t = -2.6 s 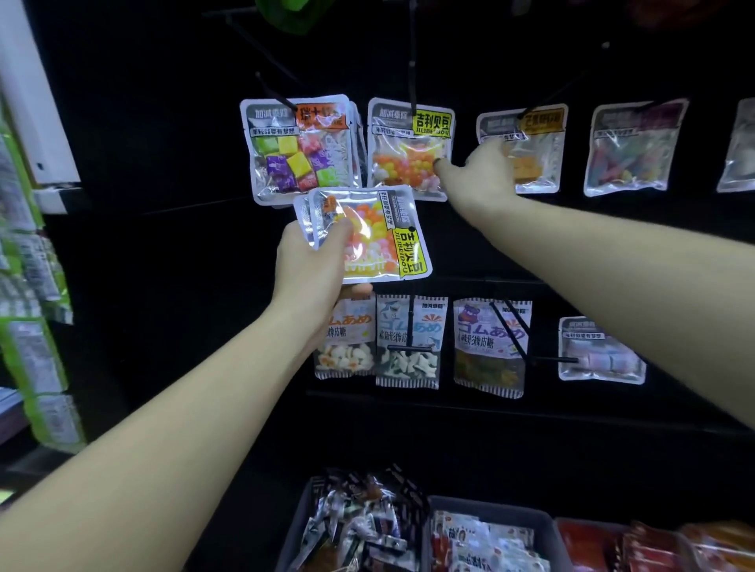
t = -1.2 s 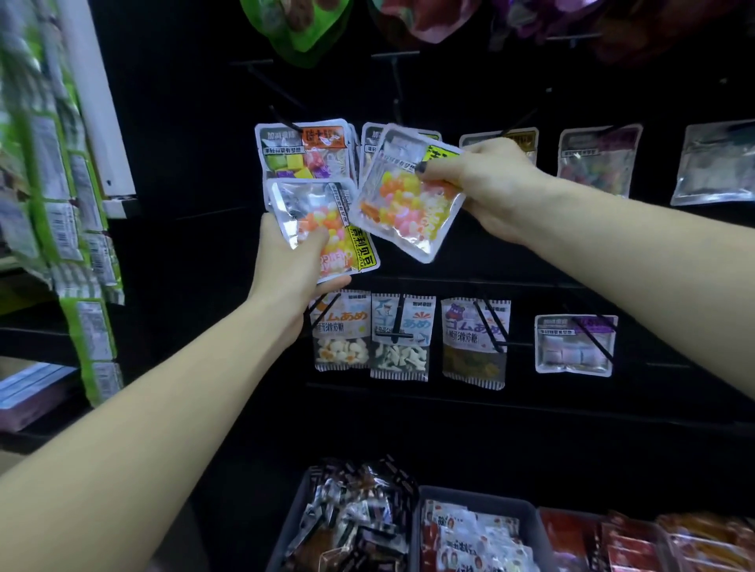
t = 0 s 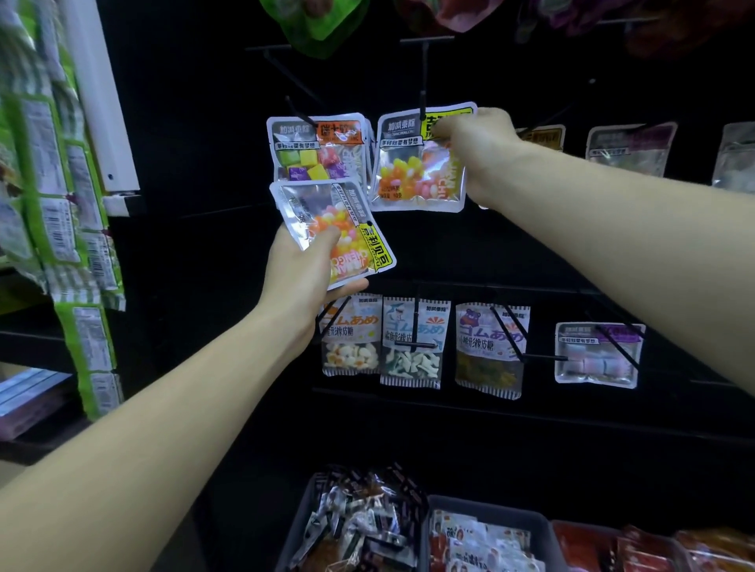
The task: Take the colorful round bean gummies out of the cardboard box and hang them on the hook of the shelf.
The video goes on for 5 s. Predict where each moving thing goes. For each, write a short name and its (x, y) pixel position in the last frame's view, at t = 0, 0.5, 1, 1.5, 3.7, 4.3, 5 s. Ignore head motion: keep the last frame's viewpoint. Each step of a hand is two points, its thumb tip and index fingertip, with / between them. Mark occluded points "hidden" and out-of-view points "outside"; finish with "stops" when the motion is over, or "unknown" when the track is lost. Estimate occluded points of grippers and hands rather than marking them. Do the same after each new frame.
round bean gummy packet with yellow label: (336, 230) (363, 216) (362, 210) (431, 214) (425, 166) hidden hidden
left hand: (331, 227)/(331, 204) (356, 211)/(355, 196) (348, 198)/(348, 195) (387, 211)/(378, 220) (432, 240)/(426, 179) outside outside

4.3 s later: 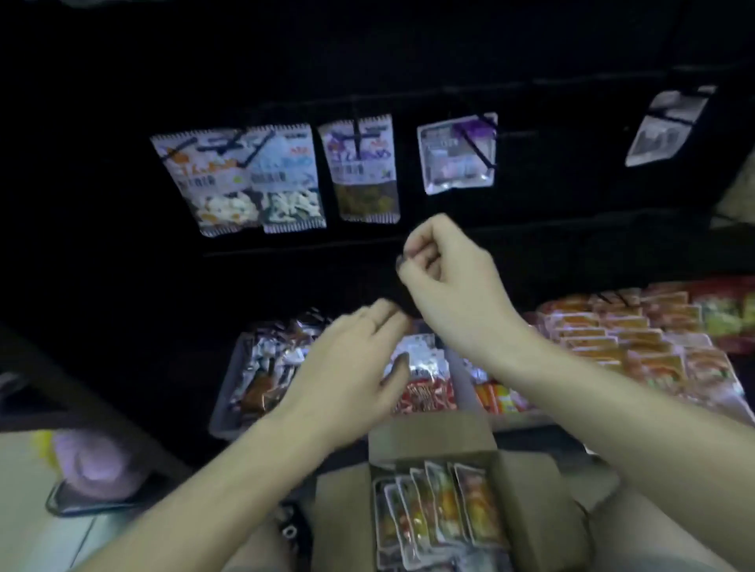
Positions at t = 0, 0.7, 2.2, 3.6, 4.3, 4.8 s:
round bean gummy packet with yellow label: hidden hidden hidden (411, 463) (408, 425) (382, 377)
round bean gummy packet with yellow label: hidden hidden hidden hidden (376, 450) (352, 418)
left hand: (404, 357)/(403, 342) (435, 543)/(410, 509) (448, 514)/(444, 487) (372, 455)/(394, 455) (376, 445)/(366, 417) (350, 408)/(339, 382)
right hand: (407, 261)/(409, 260) (457, 530)/(470, 501) (485, 523)/(483, 499) (410, 500)/(422, 433) (413, 422)/(439, 411) (409, 390)/(404, 371)

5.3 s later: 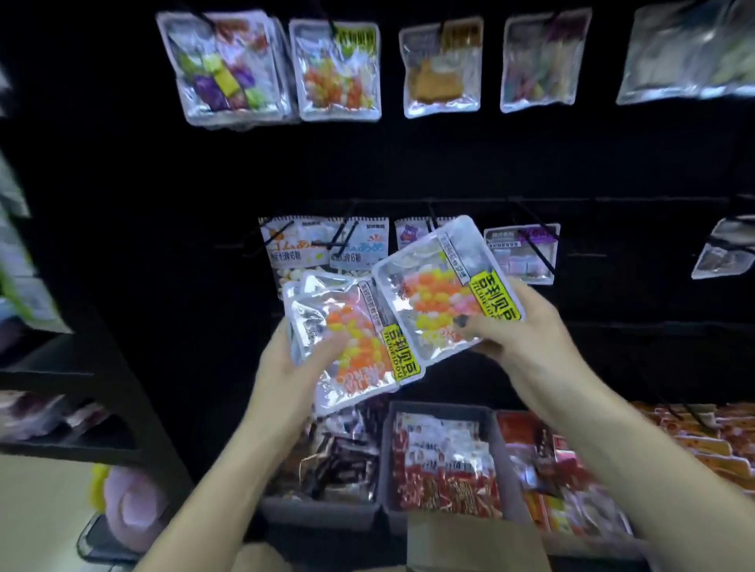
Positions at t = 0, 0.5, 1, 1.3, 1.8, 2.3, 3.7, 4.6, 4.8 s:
round bean gummy packet with yellow label: (446, 289) (381, 111) (310, 45) (312, 47) (336, 72) (337, 70) hidden hidden hidden
round bean gummy packet with yellow label: (355, 342) (250, 165) (285, 186) (285, 183) (286, 194) (284, 193) (303, 40) (320, 60) (324, 65)
left hand: (351, 337)/(336, 310) (245, 169)/(233, 144) (283, 185)/(279, 163) (288, 182)/(278, 159) (284, 193)/(286, 180) (281, 191)/(282, 181) (275, 186)/(276, 180) (275, 187)/(278, 184) (273, 189)/(279, 187)
right hand: (457, 326)/(457, 293) (398, 98)/(393, 94) (323, 41)/(320, 27) (327, 42)/(322, 30) (344, 59)/(350, 63) (340, 97)/(402, 109) (338, 43)/(332, 30) (342, 51)/(360, 76) (341, 57)/(361, 87)

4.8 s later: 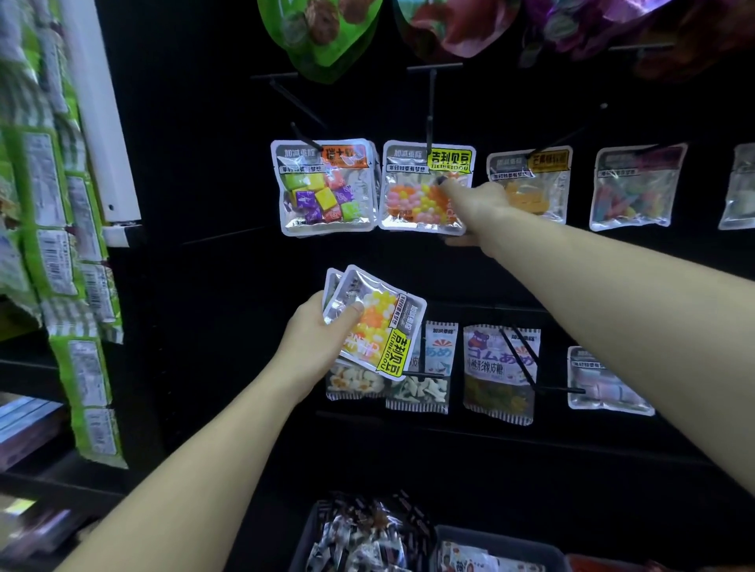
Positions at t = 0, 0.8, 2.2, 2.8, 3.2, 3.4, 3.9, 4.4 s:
round bean gummy packet with yellow label: (375, 321) (372, 317) (470, 172) (457, 158) (437, 176) (435, 184) (461, 165) (461, 165)
round bean gummy packet with yellow label: hidden hidden (376, 246) (369, 234) (360, 247) (351, 255) (371, 222) (418, 210)
left hand: (357, 300)/(362, 298) (347, 290)/(355, 292) (387, 222)/(374, 221) (369, 210)/(367, 199) (359, 229)/(353, 217) (344, 240)/(343, 233) (356, 209)/(358, 211) (384, 223)/(363, 214)
right hand: (436, 176)/(450, 201) (387, 332)/(418, 325) (443, 179)/(444, 164) (445, 167)/(449, 172) (444, 177)/(452, 179) (431, 183)/(445, 189) (447, 179)/(462, 210) (463, 193)/(455, 189)

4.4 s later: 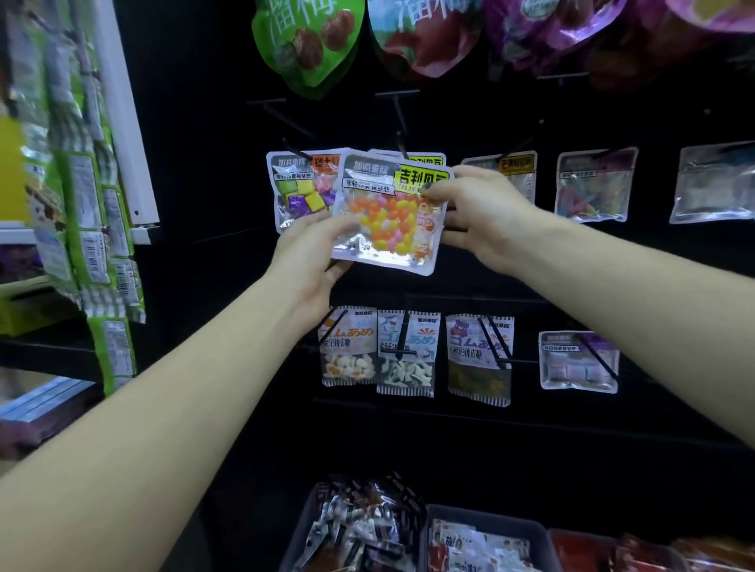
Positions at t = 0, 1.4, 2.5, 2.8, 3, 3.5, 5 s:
round bean gummy packet with yellow label: (390, 211) (403, 188) hidden hidden hidden hidden hidden
left hand: (361, 223)/(345, 215) (379, 241)/(361, 201) outside outside outside outside outside/(446, 547)
right hand: (427, 196)/(422, 193) (437, 162)/(442, 169) outside outside outside outside outside

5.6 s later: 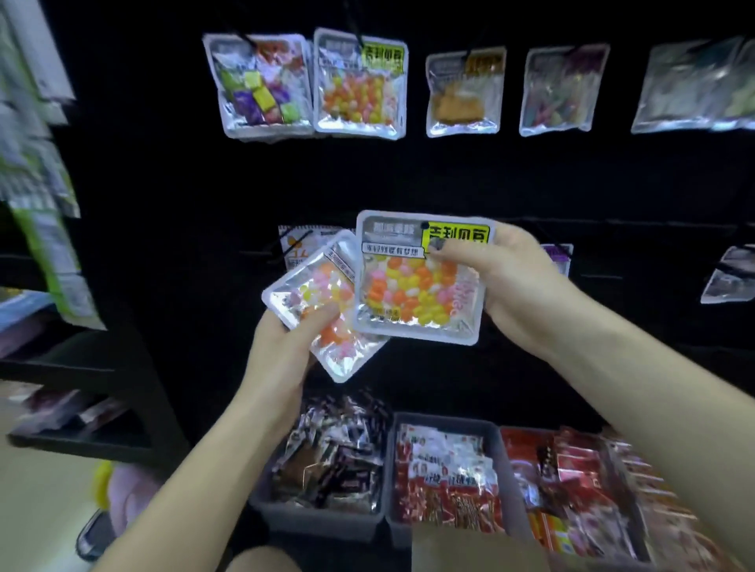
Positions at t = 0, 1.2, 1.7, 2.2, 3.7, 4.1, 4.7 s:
round bean gummy packet with yellow label: (422, 277) (346, 63) (356, 76) (365, 86) hidden hidden hidden
round bean gummy packet with yellow label: (328, 305) (292, 191) (294, 189) (299, 169) (346, 64) (354, 80) (358, 84)
left hand: (332, 310)/(335, 291) (295, 193)/(299, 186) (298, 189)/(300, 183) (301, 170)/(299, 161) (317, 80)/(295, 91) (325, 110)/(300, 112) (362, 194)/(355, 177)
right hand: (434, 254)/(429, 249) (346, 41)/(356, 51) unknown

